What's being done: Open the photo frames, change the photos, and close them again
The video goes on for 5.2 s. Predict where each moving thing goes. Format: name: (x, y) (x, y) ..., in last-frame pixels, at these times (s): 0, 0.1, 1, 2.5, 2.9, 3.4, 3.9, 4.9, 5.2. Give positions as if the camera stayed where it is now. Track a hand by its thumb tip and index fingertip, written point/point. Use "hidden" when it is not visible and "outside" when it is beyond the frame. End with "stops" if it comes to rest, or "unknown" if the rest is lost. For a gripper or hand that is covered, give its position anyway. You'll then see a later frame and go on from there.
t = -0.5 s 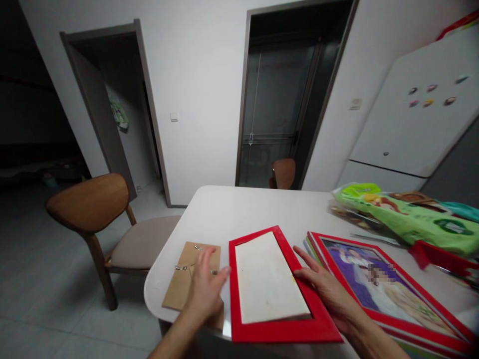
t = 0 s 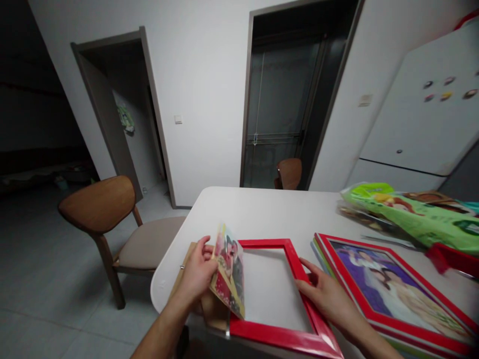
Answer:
brown backing board: (187, 274) (187, 274) (187, 274) (201, 281) (198, 282) (274, 289) (271, 285) (271, 290) (271, 290)
photo of couple with red dress: (229, 271) (226, 278) (229, 271) (270, 288) (274, 291) hidden hidden hidden hidden
left hand: (219, 263)/(214, 239) (206, 271)/(204, 247) (233, 306)/(240, 273) (208, 321)/(200, 277) (187, 321)/(191, 290) (273, 343)/(265, 301) (274, 334)/(266, 301) outside/(262, 326) outside/(261, 325)
right hand: (295, 275)/(295, 256) (299, 280)/(297, 263) (243, 260)/(236, 251) (262, 276)/(260, 263) (210, 307)/(206, 276) (304, 316)/(287, 290) (293, 304)/(283, 289) (275, 280)/(266, 275) (246, 271)/(243, 276)

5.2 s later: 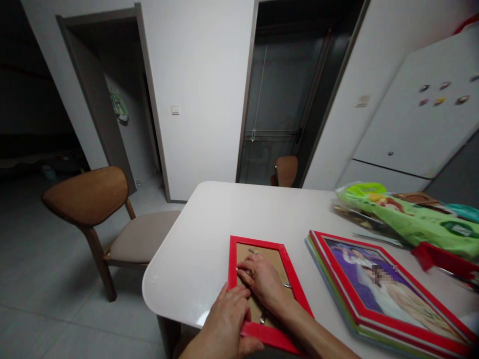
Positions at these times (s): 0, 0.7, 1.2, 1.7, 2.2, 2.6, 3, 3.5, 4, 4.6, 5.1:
red photo frame: (268, 287) (266, 286) (267, 287) (267, 289) (267, 286) (275, 266) (355, 266) (402, 285) (293, 234) (265, 216) (265, 216)
brown backing board: (268, 285) (268, 285) (268, 285) (268, 285) (268, 285) (275, 263) hidden hidden hidden hidden hidden
photo of couple with red dress: hidden hidden hidden hidden hidden hidden (355, 263) (401, 283) (293, 233) (265, 214) (265, 214)
red photo frame: (382, 282) (382, 282) (382, 282) (382, 282) (382, 282) (382, 282) (382, 282) (382, 282) (291, 262) (261, 218) (261, 218)
green photo frame: hidden hidden hidden hidden hidden hidden outside outside (311, 268) (262, 243) (262, 243)
left hand: (262, 358)/(254, 321) (262, 356)/(254, 320) (262, 356)/(255, 321) outside/(255, 319) (260, 358)/(257, 316) (283, 321)/(270, 306) (366, 297)/(299, 246) (392, 318)/(350, 271) unknown
right hand: (241, 267)/(238, 272) (242, 268)/(238, 272) (251, 250)/(249, 253) (257, 257)/(255, 260) (275, 331)/(260, 327) (315, 286)/(299, 273) (376, 278)/(348, 263) (440, 289)/(417, 283) (320, 244)/(305, 242) (286, 210)/(295, 189) (305, 206)/(290, 221)

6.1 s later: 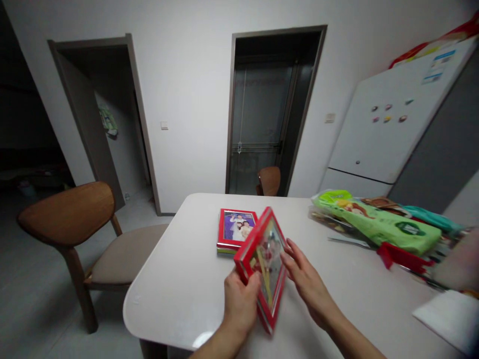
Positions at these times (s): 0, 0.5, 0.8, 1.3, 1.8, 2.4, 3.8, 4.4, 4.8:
red photo frame: (263, 265) (263, 315) (257, 316) (255, 317) (256, 318) (254, 319) (264, 320) (273, 312) (275, 317)
brown backing board: hidden (262, 314) (256, 313) (252, 316) (252, 316) (252, 316) (192, 303) (185, 293) (185, 293)
photo of couple with red dress: (266, 265) hidden hidden hidden hidden hidden (262, 319) (269, 308) (225, 306)
left hand: (261, 272)/(261, 262) outside/(299, 351) outside/(303, 357) (229, 307)/(223, 277) (226, 306)/(225, 279) (224, 307)/(225, 278) (179, 280)/(178, 286) (293, 311)/(267, 260) (205, 290)/(198, 265)
right hand: (283, 257)/(281, 242) (289, 298)/(273, 278) (287, 303)/(277, 280) (246, 273)/(242, 272) (231, 296)/(231, 293) (263, 355)/(252, 346) (288, 301)/(283, 282) (285, 285)/(291, 261) (298, 291)/(296, 277)

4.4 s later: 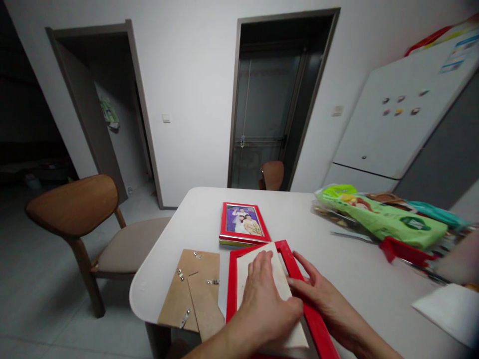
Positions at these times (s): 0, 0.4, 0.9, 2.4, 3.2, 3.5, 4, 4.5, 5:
brown backing board: (195, 289) (195, 289) (195, 289) (195, 289) (195, 288) (209, 290) (275, 299) stops
photo of couple with red dress: (269, 295) (227, 292) (230, 297) (277, 303) (273, 302) (273, 302) hidden hidden hidden
left hand: (294, 297)/(269, 250) (208, 277)/(201, 254) (201, 289)/(206, 269) (261, 345)/(258, 301) (170, 332)/(181, 287) (197, 334)/(199, 294) (271, 355)/(262, 311) outside/(265, 313) outside/(265, 318)
right hand: (287, 274)/(292, 251) (298, 280)/(297, 267) (296, 281)/(295, 270) (289, 281)/(275, 271) (214, 314)/(214, 288) (229, 329)/(217, 288) (302, 338)/(285, 305) (297, 290)/(289, 289) (279, 274)/(273, 273)

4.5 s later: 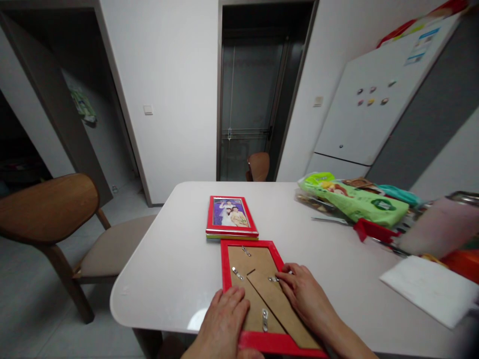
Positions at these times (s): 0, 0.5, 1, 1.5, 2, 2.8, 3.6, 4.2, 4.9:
red photo frame: (260, 291) (260, 292) (258, 291) (258, 292) (258, 293) (260, 291) (351, 281) (333, 264) (323, 267)
brown backing board: (259, 290) (259, 290) (259, 290) (259, 290) (259, 290) (259, 290) (338, 273) hidden hidden
left hand: outside/(251, 304) outside/(251, 309) outside/(250, 313) outside/(251, 316) outside/(248, 329) outside/(248, 326) (365, 356)/(328, 314) (325, 304)/(314, 272) (228, 236)/(229, 239)
right hand: (281, 278)/(273, 277) (263, 263)/(258, 263) (247, 247)/(247, 249) (237, 276)/(236, 287) (275, 332)/(258, 336) (270, 330)/(258, 341) (322, 294)/(308, 286) (351, 260)/(342, 251) (238, 240)/(234, 232)

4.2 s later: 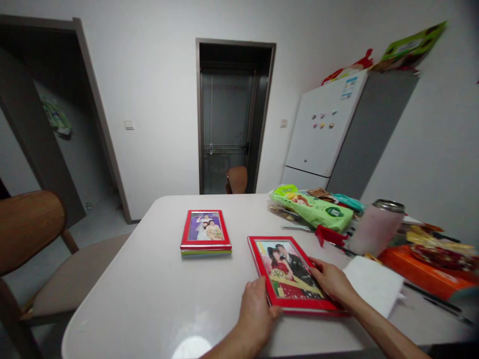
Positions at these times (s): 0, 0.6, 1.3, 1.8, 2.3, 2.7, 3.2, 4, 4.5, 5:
red photo frame: (290, 271) (281, 275) stops
red photo frame: (205, 228) (203, 231) (239, 302) (214, 312) (215, 310) (214, 310) (214, 311) (214, 311) (206, 304) (219, 309)
brown backing board: hidden hidden (236, 299) (212, 309) (212, 310) (212, 310) (212, 310) (209, 308) (195, 293) (143, 315)
left hand: (286, 312)/(278, 281) (201, 252)/(204, 254) (238, 358)/(244, 321) (234, 356)/(239, 349) (194, 326)/(192, 291) (184, 318)/(184, 286) (184, 319)/(185, 286) (185, 316)/(185, 286) (188, 295)/(190, 285) (132, 301)/(135, 305)
right hand: (311, 266)/(305, 258) (212, 255)/(208, 247) (259, 278)/(258, 256) (240, 299)/(237, 277) (236, 293)/(230, 286) (205, 294)/(200, 290) (208, 272)/(206, 269) (214, 324)/(208, 307) (210, 298)/(204, 280) (240, 291)/(240, 272)

